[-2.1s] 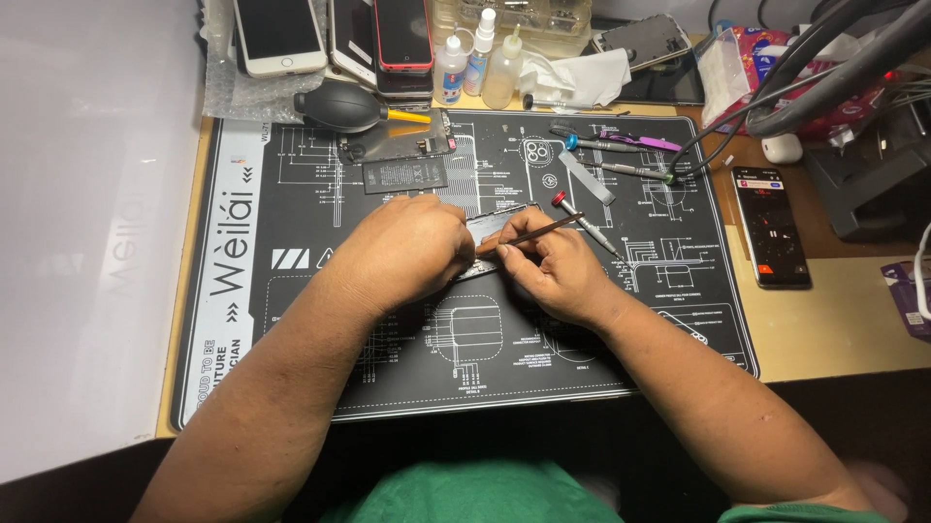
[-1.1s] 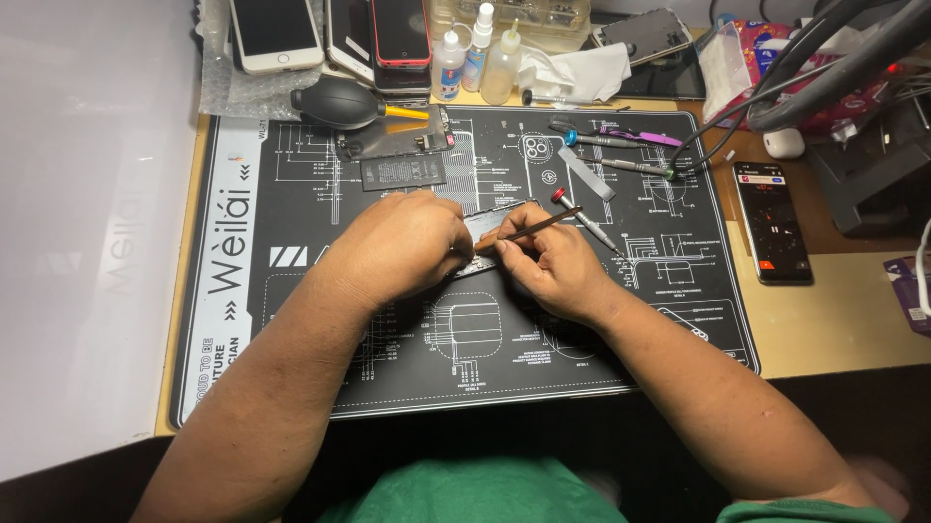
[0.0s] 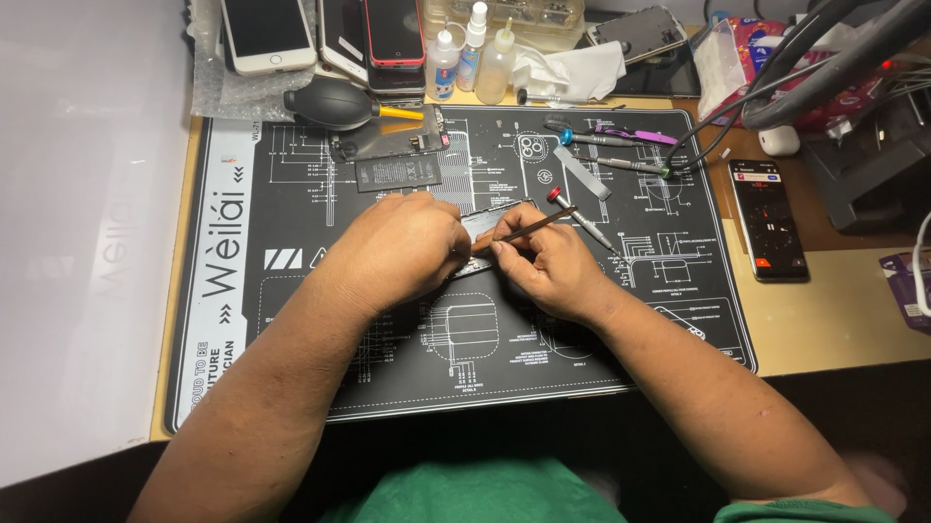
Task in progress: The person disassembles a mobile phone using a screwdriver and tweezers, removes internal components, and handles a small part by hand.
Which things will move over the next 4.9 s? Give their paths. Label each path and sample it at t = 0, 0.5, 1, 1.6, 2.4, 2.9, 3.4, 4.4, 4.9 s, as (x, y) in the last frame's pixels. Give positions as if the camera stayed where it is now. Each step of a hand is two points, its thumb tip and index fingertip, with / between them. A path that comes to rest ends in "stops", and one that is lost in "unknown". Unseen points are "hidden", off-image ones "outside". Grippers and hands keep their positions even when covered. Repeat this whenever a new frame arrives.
black tweezers: (529, 227) (527, 224) (526, 228) (523, 230) (531, 228) (535, 224) (662, 174) (618, 212) (617, 209)
left hand: (457, 261)/(464, 255) (459, 259)/(462, 254) (460, 245)/(455, 254) (460, 254)/(452, 261) (443, 228)/(450, 209) (444, 229)/(450, 205) (502, 276)/(482, 200) (466, 275)/(445, 196) (452, 273)/(443, 168)
right hand: (489, 246)/(491, 248) (492, 247)/(493, 247) (492, 251)/(492, 248) (491, 252)/(492, 245) (491, 245)/(493, 245) (489, 241)/(492, 240) (630, 168)/(621, 172) (630, 236)/(632, 203) (623, 236)/(631, 210)

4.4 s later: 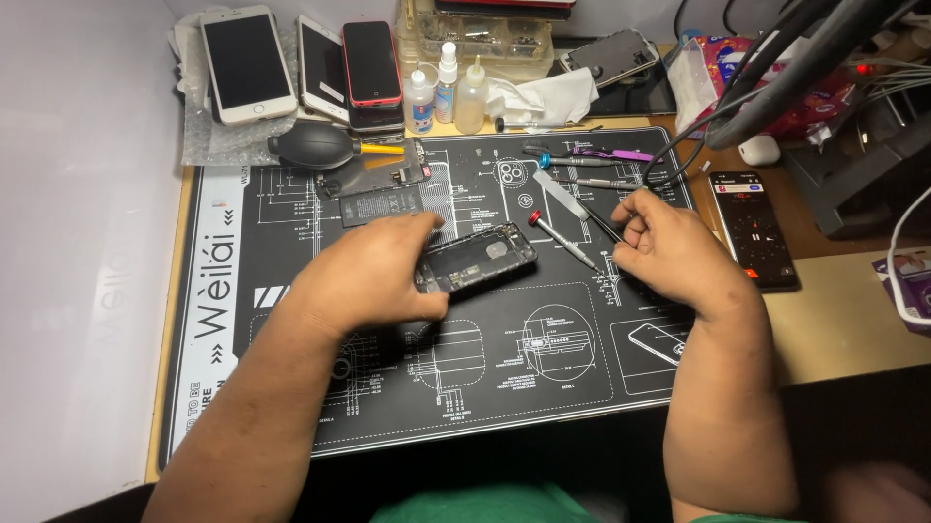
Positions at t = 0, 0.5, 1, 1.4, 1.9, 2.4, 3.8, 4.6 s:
opened phone chassis: (474, 260) (473, 259) (464, 260) (473, 268) (473, 263) (473, 261) (490, 295) (490, 295)
silver screwdriver with red cap: (564, 243) (564, 243) (564, 243) (560, 237) (560, 236) (572, 214) (599, 221) (589, 231)
left hand: (457, 302)/(435, 225) (442, 301)/(431, 200) (429, 302)/(435, 181) (436, 310)/(437, 207) (439, 320)/(445, 236) (436, 323)/(441, 237) (392, 145)/(399, 129) (431, 171)/(450, 165)
right hand: (620, 252)/(621, 220) (613, 253)/(620, 227) (619, 249)/(616, 233) (582, 236)/(583, 226) (567, 244)/(575, 239) (579, 226)/(587, 231) (576, 218)/(578, 215) (562, 227)/(568, 224)

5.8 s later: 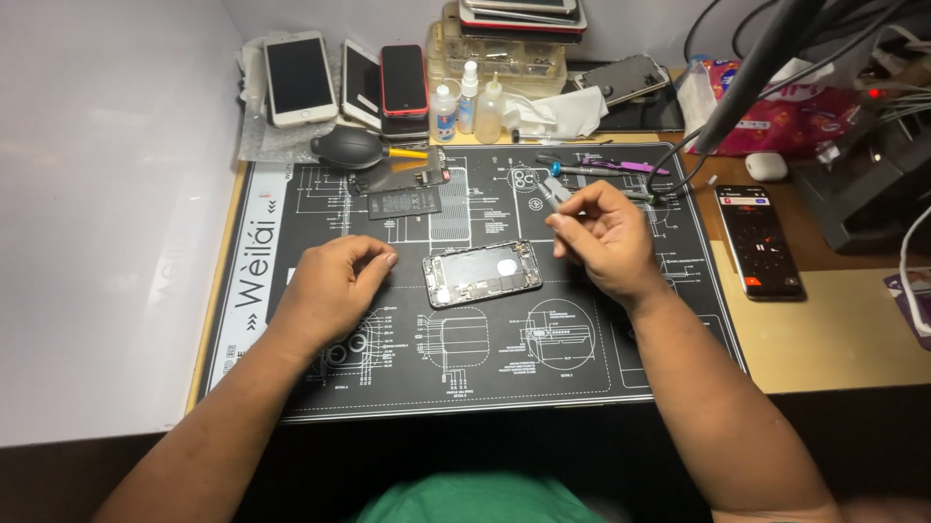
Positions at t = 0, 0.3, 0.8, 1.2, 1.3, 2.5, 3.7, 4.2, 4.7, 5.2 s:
opened phone chassis: (482, 273) (482, 273) (482, 273) (482, 273) (482, 273) (467, 295) (480, 284) stops
silver screwdriver with red cap: (564, 215) (555, 217) (521, 247) (525, 251) (523, 252) (460, 269) (498, 259) (489, 293) stops
left hand: (385, 257)/(395, 257) (382, 238)/(387, 244) (477, 236)/(471, 202) (483, 249)/(476, 206) (476, 251)/(469, 209) (441, 279)/(443, 272) stops
right hand: (556, 217)/(560, 209) (548, 222)/(534, 198) (501, 258)/(502, 242) (510, 252)/(506, 253) (512, 254)/(507, 253) (472, 274)/(478, 270) (496, 268)/(492, 254) (484, 294)/(464, 274) stops

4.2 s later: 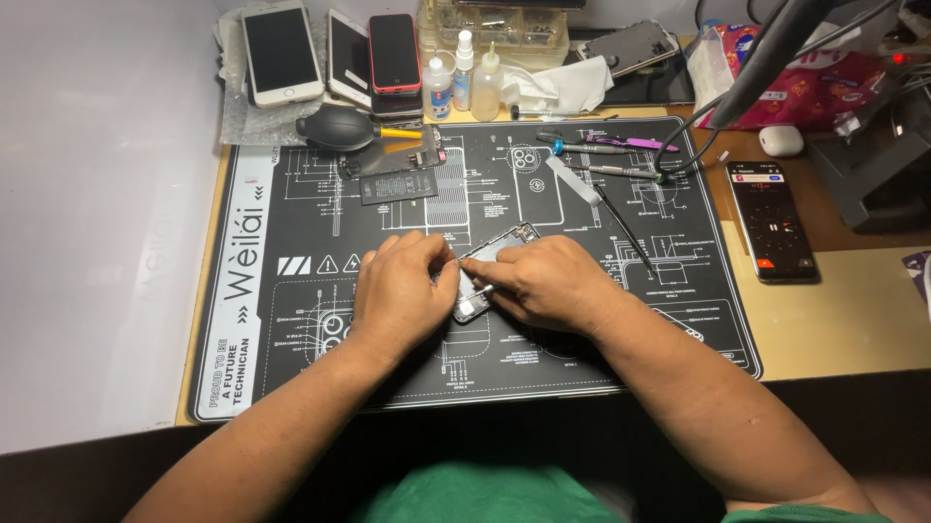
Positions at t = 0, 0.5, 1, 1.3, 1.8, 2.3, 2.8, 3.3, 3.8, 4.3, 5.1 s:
silver screwdriver with red cap: (496, 286) (495, 286) (495, 289) (496, 288) (515, 267) (521, 250) (516, 256) (535, 245) (526, 252) (509, 260) (484, 264)
left hand: (451, 266)/(446, 273) (448, 264)/(448, 267) (449, 268)/(447, 271) (453, 266)/(445, 273) (457, 258)/(442, 266) (471, 273)/(464, 275) (468, 261)/(473, 244) (447, 271)/(454, 250) (449, 270)/(454, 261) (446, 266)/(454, 251) (453, 280)/(445, 266)
right hand: (490, 288)/(470, 267) (490, 288)/(468, 266) (490, 289)/(468, 268) (489, 291)/(470, 269) (499, 263)/(492, 247) (492, 255)/(494, 266) (488, 255)/(492, 263) (505, 238)/(504, 243) (505, 250)/(502, 241) (496, 266)/(494, 255) (483, 271)/(477, 260)

